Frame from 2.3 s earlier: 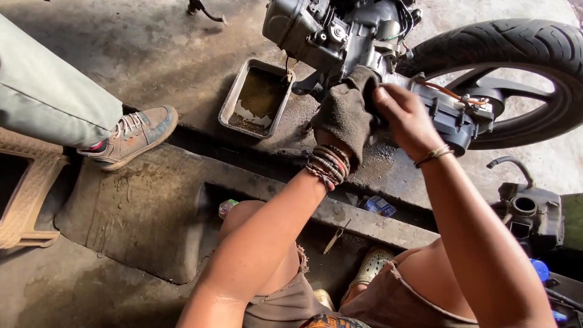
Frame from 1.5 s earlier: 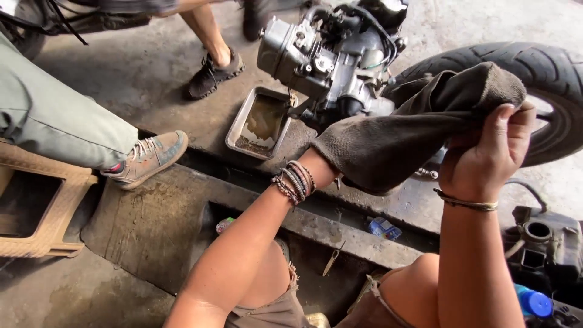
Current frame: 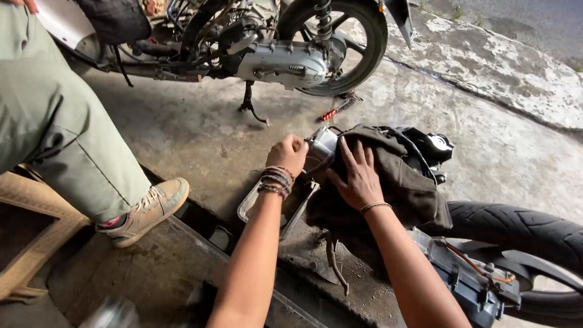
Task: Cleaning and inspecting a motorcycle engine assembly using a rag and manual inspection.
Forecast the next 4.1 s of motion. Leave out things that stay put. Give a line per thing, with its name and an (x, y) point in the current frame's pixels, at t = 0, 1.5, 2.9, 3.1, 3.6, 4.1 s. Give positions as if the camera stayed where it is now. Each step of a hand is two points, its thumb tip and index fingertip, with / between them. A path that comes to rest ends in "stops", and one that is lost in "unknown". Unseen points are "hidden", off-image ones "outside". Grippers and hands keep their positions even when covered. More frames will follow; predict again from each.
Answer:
dark brown rag: (387, 187) (372, 190) stops
left hand: (309, 152)/(306, 154) (314, 137)/(314, 135) (313, 137)/(310, 137) (314, 132)/(307, 143) (315, 133)/(307, 141) (314, 134)/(309, 137)

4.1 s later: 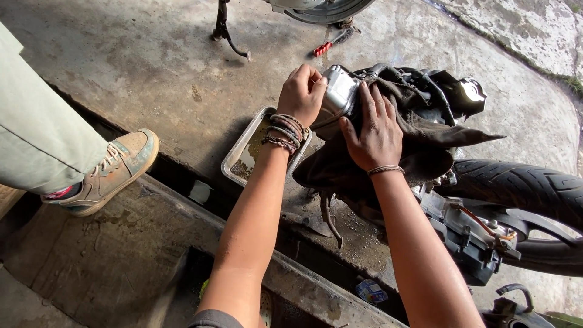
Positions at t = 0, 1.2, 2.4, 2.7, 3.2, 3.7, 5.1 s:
dark brown rag: (396, 153) (397, 150) (395, 148) (398, 148) (397, 148) (398, 150) (391, 142)
small metal bolts: hidden hidden hidden hidden hidden (304, 80) (370, 101)
left hand: (327, 77)/(319, 81) (328, 77)/(318, 85) (316, 76)/(310, 84) (320, 86)/(319, 84) (325, 79)/(313, 89) (299, 69)/(306, 75) (371, 97)/(378, 92)
right hand: (342, 121)/(363, 82) (340, 120)/(362, 81) (342, 121)/(364, 82) (341, 120)/(364, 81) (342, 121)/(364, 81) (342, 121)/(363, 82) (380, 113)/(374, 96)

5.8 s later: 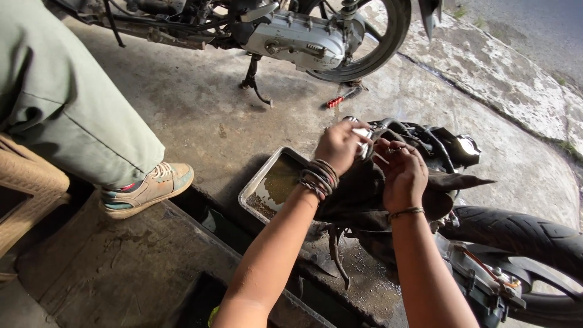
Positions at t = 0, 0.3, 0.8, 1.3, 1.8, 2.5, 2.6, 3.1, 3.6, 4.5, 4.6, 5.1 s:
small metal bolts: (397, 149) hidden hidden hidden hidden hidden (326, 130) hidden hidden (331, 127) stops
left hand: (357, 140)/(370, 130) (311, 138)/(314, 133) (331, 127)/(328, 132) (323, 127)/(326, 127) (329, 127)/(327, 125) (332, 124)/(328, 135) (328, 122)/(327, 127) (331, 126)/(332, 122) (333, 127)/(328, 131) (331, 125)/(332, 123) (331, 126)/(329, 131) (333, 125)/(331, 129)
right hand: (400, 148)/(391, 143) (365, 114)/(361, 113) (347, 113)/(351, 116) stops

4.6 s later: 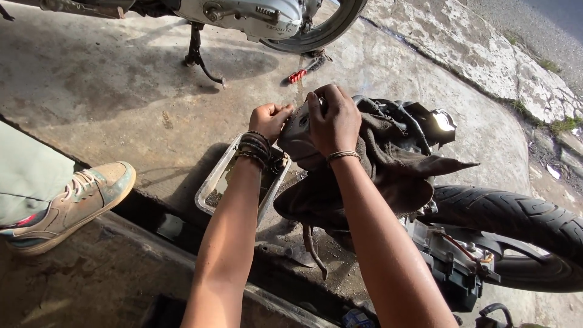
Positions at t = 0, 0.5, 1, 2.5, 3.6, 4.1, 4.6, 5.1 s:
dark brown rag: (377, 171) (377, 171) (377, 171) (377, 171) (357, 168) (409, 273) outside outside
small metal bolts: (291, 111) (291, 111) (271, 104) (314, 318) (306, 319) (309, 321) outside outside
left hand: (292, 109)/(290, 114) (294, 107)/(293, 112) (267, 86)/(272, 102) (313, 303)/(317, 307) (300, 294)/(312, 302) (298, 300)/(310, 306) (287, 325)/(303, 323) outside
right hand: (309, 93)/(315, 96) (309, 94)/(314, 96) (312, 93)/(316, 96) (391, 321)/(395, 307) (382, 205)/(394, 200) unknown

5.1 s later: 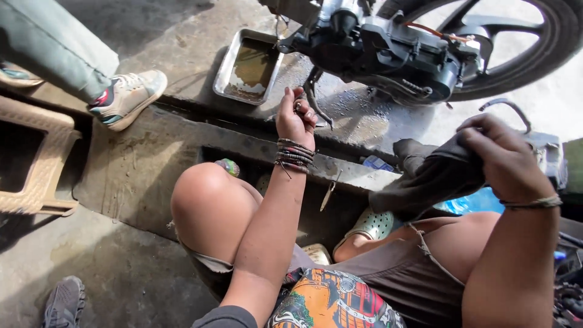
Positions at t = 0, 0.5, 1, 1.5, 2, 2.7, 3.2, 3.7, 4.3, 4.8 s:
dark brown rag: (435, 175) (413, 190) (380, 183) (370, 171) stops
small metal bolts: (300, 108) (314, 115) (316, 118) (300, 55) (301, 1) outside outside outside stops
left hand: (287, 88)/(301, 92) (305, 95)/(317, 99) (306, 99)/(317, 103) (289, 29)/(304, 37) outside outside outside outside outside outside
right hand: (468, 127)/(464, 128) (416, 148)/(420, 151) (374, 176)/(386, 161) (361, 142)/(366, 128) (341, 29)/(345, 15) outside outside outside stops

